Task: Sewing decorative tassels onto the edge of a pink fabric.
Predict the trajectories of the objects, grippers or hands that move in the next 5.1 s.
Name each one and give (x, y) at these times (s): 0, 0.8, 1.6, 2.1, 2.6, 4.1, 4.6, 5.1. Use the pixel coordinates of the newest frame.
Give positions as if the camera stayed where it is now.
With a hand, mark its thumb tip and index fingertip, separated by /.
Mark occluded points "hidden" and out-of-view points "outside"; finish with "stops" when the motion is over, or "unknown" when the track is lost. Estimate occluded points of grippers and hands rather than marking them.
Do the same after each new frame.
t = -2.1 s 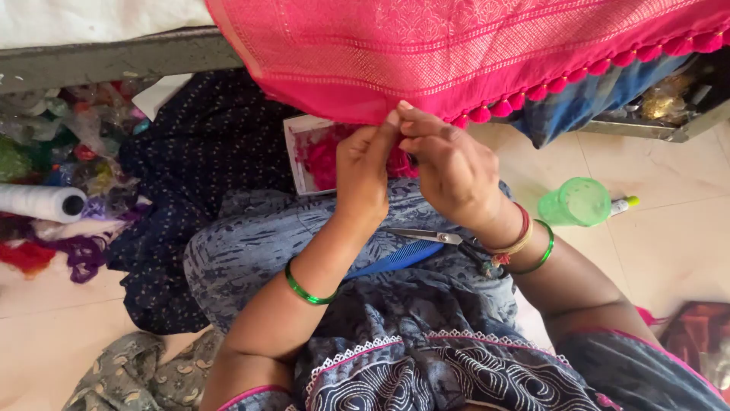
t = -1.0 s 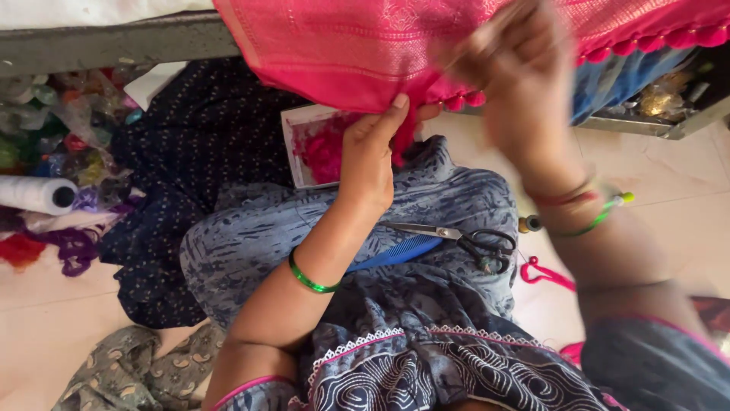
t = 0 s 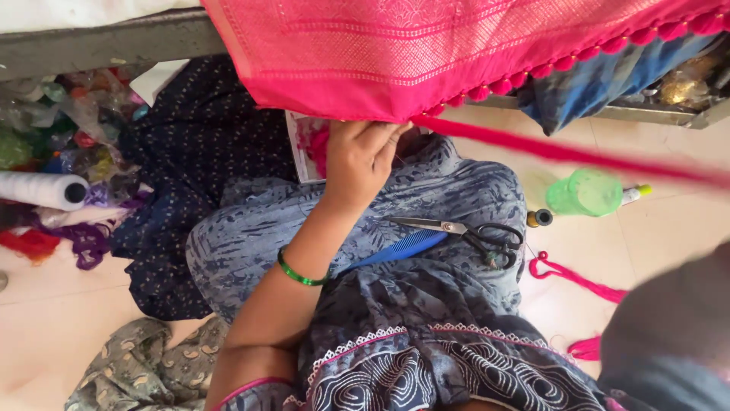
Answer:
pink fabric with gold border: (405, 51) (398, 33) (425, 63) (442, 81) (399, 56) (391, 54) (386, 60) (415, 48)
pink thread bundle with needle: (536, 146) (387, 122) (387, 126) (386, 129) (380, 151) (384, 134) (382, 162) (400, 133)
blue comb: (401, 247) (401, 247) (372, 247) (399, 210) (482, 100) (465, 133) (456, 105) (405, 259)
left hand: (407, 125)/(404, 112) (383, 123)/(394, 123) unknown
right hand: (710, 330)/(682, 341) (417, 89)/(394, 103) (406, 243)/(401, 240) (410, 223)/(386, 214) (454, 129)/(437, 124) (443, 137)/(430, 132) (446, 121)/(432, 107) (410, 221)/(409, 191)

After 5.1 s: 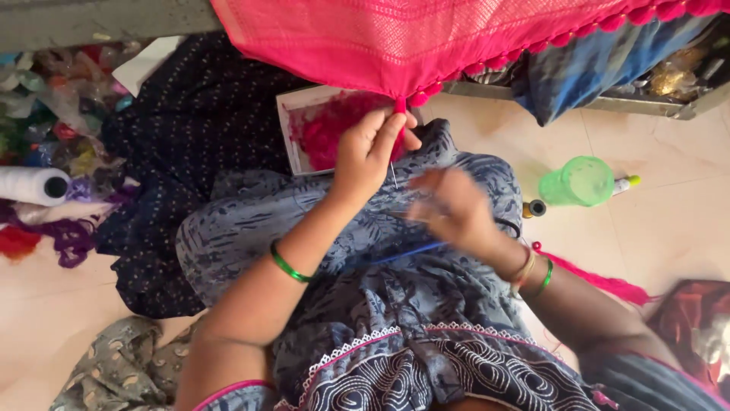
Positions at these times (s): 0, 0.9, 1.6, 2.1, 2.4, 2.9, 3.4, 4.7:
pink fabric with gold border: (416, 40) (415, 29) (420, 25) (401, 27) (401, 25) (406, 22) (404, 40) (404, 55)
pink thread bundle with needle: (399, 128) (406, 120) (426, 152) (411, 148) (413, 146) (413, 147) (394, 144) (400, 143)
left hand: (399, 117)/(409, 121) (409, 128)/(407, 127) (411, 129)/(413, 126) (402, 126)/(402, 125) (399, 127)/(399, 121) (407, 127)/(404, 128) (379, 114)/(386, 120) (396, 118)/(408, 128)
right hand: (409, 218)/(409, 188) (416, 111)/(413, 105) (464, 140)/(469, 138) outside outside (648, 76)/(665, 66) (548, 216)/(527, 206) (475, 220)/(470, 211)

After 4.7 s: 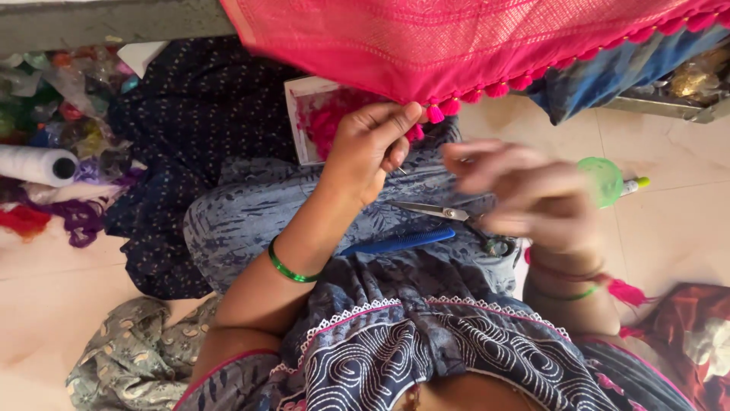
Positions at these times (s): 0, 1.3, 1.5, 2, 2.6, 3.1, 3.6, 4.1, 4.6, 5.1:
pink fabric with gold border: (422, 43) (410, 54) (416, 52) (409, 52) (423, 4) (439, 33) (435, 28) (433, 28) (433, 34) outside
pink thread bundle with needle: (413, 132) (416, 134) (415, 132) (410, 159) (382, 127) (401, 146) (399, 142) (401, 134) (409, 153) (418, 133)
left hand: (411, 107)/(422, 118) (414, 110)/(427, 120) (417, 112)/(425, 120) (422, 138)/(428, 140) (410, 111)/(409, 102) (407, 121)/(410, 115) (412, 117)/(408, 110) (414, 113)/(414, 109) (413, 118)/(413, 109) (415, 111)/(408, 107)
right hand: (487, 211)/(482, 202) (436, 198)/(438, 152) (405, 187)/(417, 149) (464, 101)/(463, 96) (412, 89)/(409, 76) (422, 119)/(424, 100) (445, 122)/(417, 110) (431, 102)/(431, 88) (460, 137)/(447, 128) (411, 88)/(416, 84)

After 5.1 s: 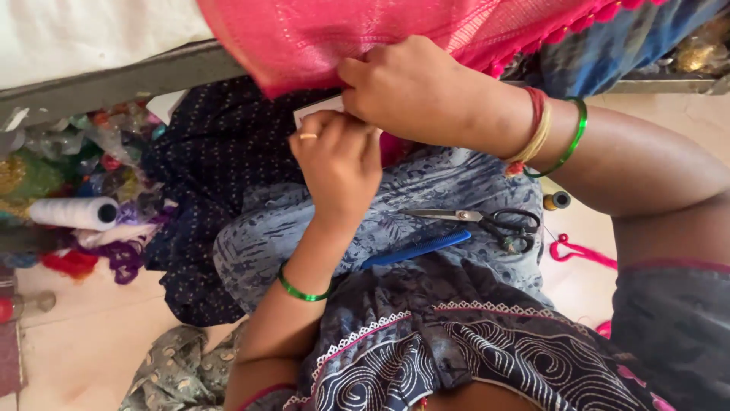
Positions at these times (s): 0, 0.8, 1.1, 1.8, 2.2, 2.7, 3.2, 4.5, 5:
pink fabric with gold border: (376, 25) (386, 51) (378, 56) (377, 57) (373, 54) (387, 48) (379, 50) (374, 55) (363, 60)
pink thread bundle with needle: (389, 148) (391, 138) (390, 146) (388, 146) (394, 151) (394, 158) (384, 157) (389, 157) (394, 127)
left hand: (383, 128)/(375, 125) (397, 135)/(386, 132) (368, 122)/(372, 128) (365, 116)/(365, 127) (379, 126)/(379, 117) (391, 139)/(385, 140) (392, 140)/(388, 133) (387, 138)/(383, 137) (390, 148)/(388, 147)
right hand: (373, 108)/(376, 104) (407, 122)/(407, 124) (402, 123)/(410, 126) (401, 126)/(412, 130) (400, 130)/(410, 126) (398, 128)/(403, 121) (413, 142)/(405, 134) (416, 119)/(409, 113) (398, 104)/(396, 97)

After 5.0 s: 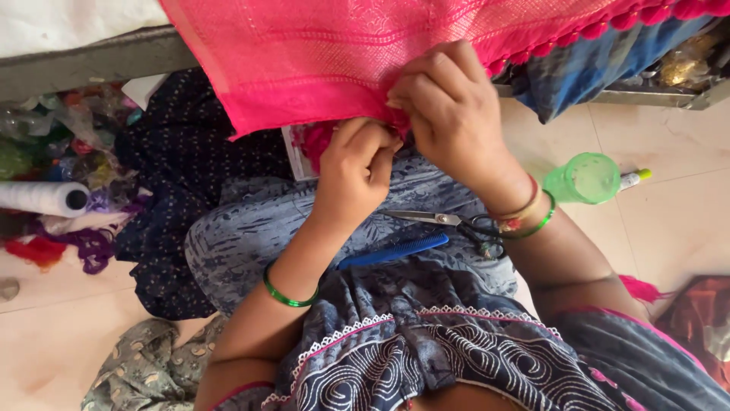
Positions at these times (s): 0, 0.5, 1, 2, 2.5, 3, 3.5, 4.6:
pink thread bundle with needle: (398, 123) (392, 132) (381, 148) (377, 138) (375, 141) (374, 151) (383, 149) (383, 149)
thin gold thread: (387, 116) (380, 110) (385, 119) (400, 115) (399, 124) (398, 132) (390, 126) (394, 117)
left hand: (391, 144)/(390, 143) (396, 148)/(396, 135) (374, 123)/(365, 123) (397, 123)/(394, 120) (376, 126)/(366, 124) (396, 146)/(389, 139) (377, 127)/(367, 128) (360, 117)/(356, 121)
right hand: (403, 100)/(403, 93) (408, 137)/(411, 129) (412, 121)/(402, 112) (413, 117)/(413, 108) (400, 130)/(383, 113) (409, 142)/(406, 130) (423, 121)/(429, 119) (433, 122)/(437, 117)

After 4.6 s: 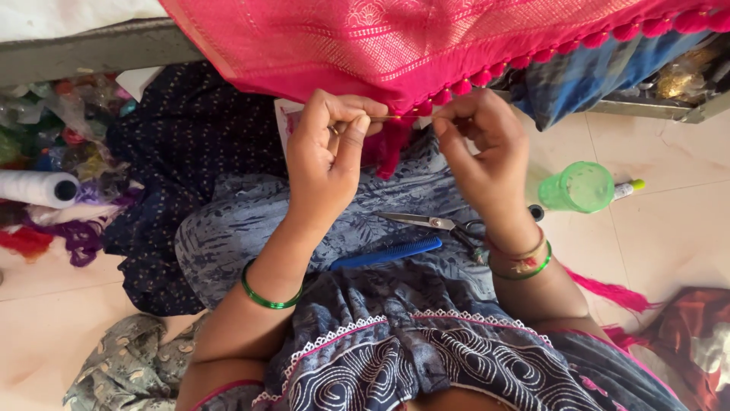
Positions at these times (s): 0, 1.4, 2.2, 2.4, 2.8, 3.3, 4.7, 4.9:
pink fabric with gold border: (388, 48) (388, 48) (388, 48) (379, 47) (388, 47) (388, 51) (368, 58) (368, 58)
black-handled scissors: (443, 224) (443, 224) (443, 224) (443, 224) (443, 224) (443, 224) (444, 222) (482, 240)
thin gold thread: (399, 116) (396, 118) (394, 112) (389, 122) (394, 123) (405, 129) (376, 120) (368, 116)
left hand: (365, 114)/(361, 118) (369, 123)/(364, 124) (366, 122)/(361, 123) (373, 128)/(366, 131) (374, 128)/(368, 131) (376, 115)/(374, 122) (373, 142)/(367, 143) (362, 138)/(357, 141)
right hand: (438, 123)/(442, 118) (421, 111)/(423, 107) (434, 100)/(439, 98) (421, 120)/(426, 85) (415, 126)/(417, 118) (428, 136)/(430, 135) (493, 254)/(491, 238) (508, 270)/(508, 258)

